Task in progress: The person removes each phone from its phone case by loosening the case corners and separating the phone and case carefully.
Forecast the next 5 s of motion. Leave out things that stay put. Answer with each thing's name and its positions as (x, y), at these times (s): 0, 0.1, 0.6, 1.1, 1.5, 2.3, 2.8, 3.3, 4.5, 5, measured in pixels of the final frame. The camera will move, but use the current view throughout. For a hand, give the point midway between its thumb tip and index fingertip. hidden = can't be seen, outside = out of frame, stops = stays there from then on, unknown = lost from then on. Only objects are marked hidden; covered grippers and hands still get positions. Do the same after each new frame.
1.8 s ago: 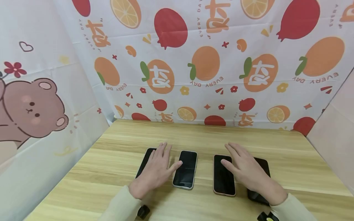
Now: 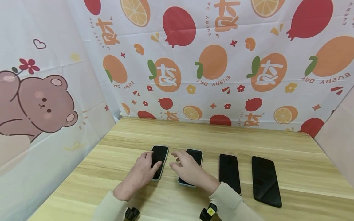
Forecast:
black-screen smartphone: (158, 161) (158, 161) (158, 161) (160, 159) (160, 160) (160, 160) (162, 159) (169, 156) (200, 162) (208, 164)
light blue phone case: (158, 163) (158, 163) (158, 163) (159, 163) (158, 163) (158, 162) (158, 160) (164, 158) (195, 164) (204, 166)
left hand: (145, 157) (145, 158) (145, 160) (145, 160) (144, 157) (146, 156) (145, 155) (153, 150) (185, 155) (195, 158)
right hand: (160, 159) (158, 160) (151, 165) (150, 166) (151, 166) (151, 166) (154, 163) (164, 155) (195, 148) (206, 147)

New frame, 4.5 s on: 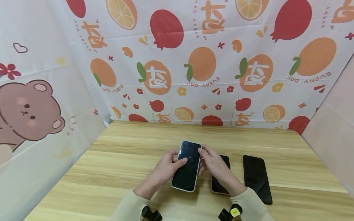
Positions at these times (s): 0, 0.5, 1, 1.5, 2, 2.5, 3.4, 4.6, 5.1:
black-screen smartphone: (187, 166) (196, 168) (195, 170) (196, 170) (190, 163) (190, 159) (193, 161) (191, 159) (190, 158)
light blue phone case: (187, 166) (196, 168) (195, 170) (196, 170) (190, 163) (190, 159) (193, 161) (191, 159) (191, 159)
left hand: (177, 158) (187, 160) (186, 161) (185, 162) (180, 156) stops
right hand: (187, 150) (197, 149) (199, 149) (200, 149) (190, 152) (188, 178) (193, 177) (190, 174) (189, 172)

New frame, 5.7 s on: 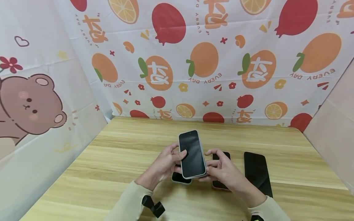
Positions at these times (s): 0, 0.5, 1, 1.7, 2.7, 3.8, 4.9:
black-screen smartphone: (192, 154) (193, 156) (195, 160) (195, 159) (196, 153) (203, 141) (199, 135)
light blue phone case: (192, 155) (192, 157) (194, 161) (194, 159) (183, 156) (162, 156) (155, 161)
left hand: (180, 148) (181, 149) (182, 153) (182, 151) (172, 148) (146, 149) (140, 154)
right hand: (195, 163) (192, 166) (196, 168) (194, 164) (196, 158) (202, 144) (196, 137)

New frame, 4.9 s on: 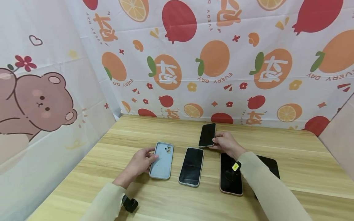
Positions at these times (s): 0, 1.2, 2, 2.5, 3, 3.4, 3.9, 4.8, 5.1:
black-screen smartphone: (191, 167) (191, 167) (191, 167) (191, 167) (192, 166) (193, 165) (194, 165) (199, 166) (202, 171)
light blue phone case: (191, 168) (191, 168) (191, 168) (191, 167) (192, 167) (193, 166) (194, 165) (198, 166) (202, 171)
left hand: (147, 153) (150, 151) (174, 152) (176, 155) (177, 156) (180, 156) (182, 155) (188, 156) (192, 160)
right hand: (204, 138) (204, 139) (197, 156) (194, 162) (195, 163) (195, 162) (195, 163) (204, 152) (206, 152)

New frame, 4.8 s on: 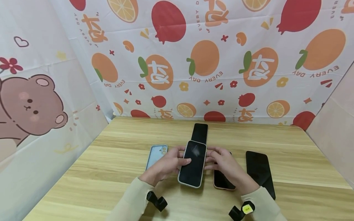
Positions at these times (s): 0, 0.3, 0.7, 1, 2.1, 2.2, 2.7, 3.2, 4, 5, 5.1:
black-screen smartphone: (192, 164) (196, 169) (197, 169) (197, 169) (197, 169) (197, 169) (197, 165) (199, 163) stops
light blue phone case: (192, 165) (196, 169) (197, 169) (197, 169) (197, 169) (197, 169) (197, 165) (199, 163) stops
left hand: (182, 155) (186, 159) (186, 158) (187, 158) (187, 161) (187, 161) (186, 158) stops
right hand: (197, 150) (199, 150) (200, 149) (200, 148) (202, 148) (201, 148) (196, 160) (196, 173) stops

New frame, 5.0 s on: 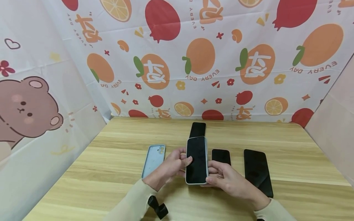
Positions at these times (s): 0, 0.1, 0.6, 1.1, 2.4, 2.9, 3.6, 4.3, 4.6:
black-screen smartphone: (196, 160) (196, 160) (197, 159) (197, 158) (203, 158) (203, 157) (212, 149) (222, 138) (225, 136)
light blue phone case: (197, 161) (197, 161) (197, 160) (198, 160) (201, 159) (201, 159) (193, 158) (189, 161) (189, 163)
left hand: (184, 156) (184, 156) (184, 154) (184, 155) (185, 153) (184, 153) (176, 151) (173, 154) (173, 155)
right hand: (193, 173) (193, 173) (195, 172) (198, 165) (202, 165) (203, 164) (214, 154) (222, 142) (223, 140)

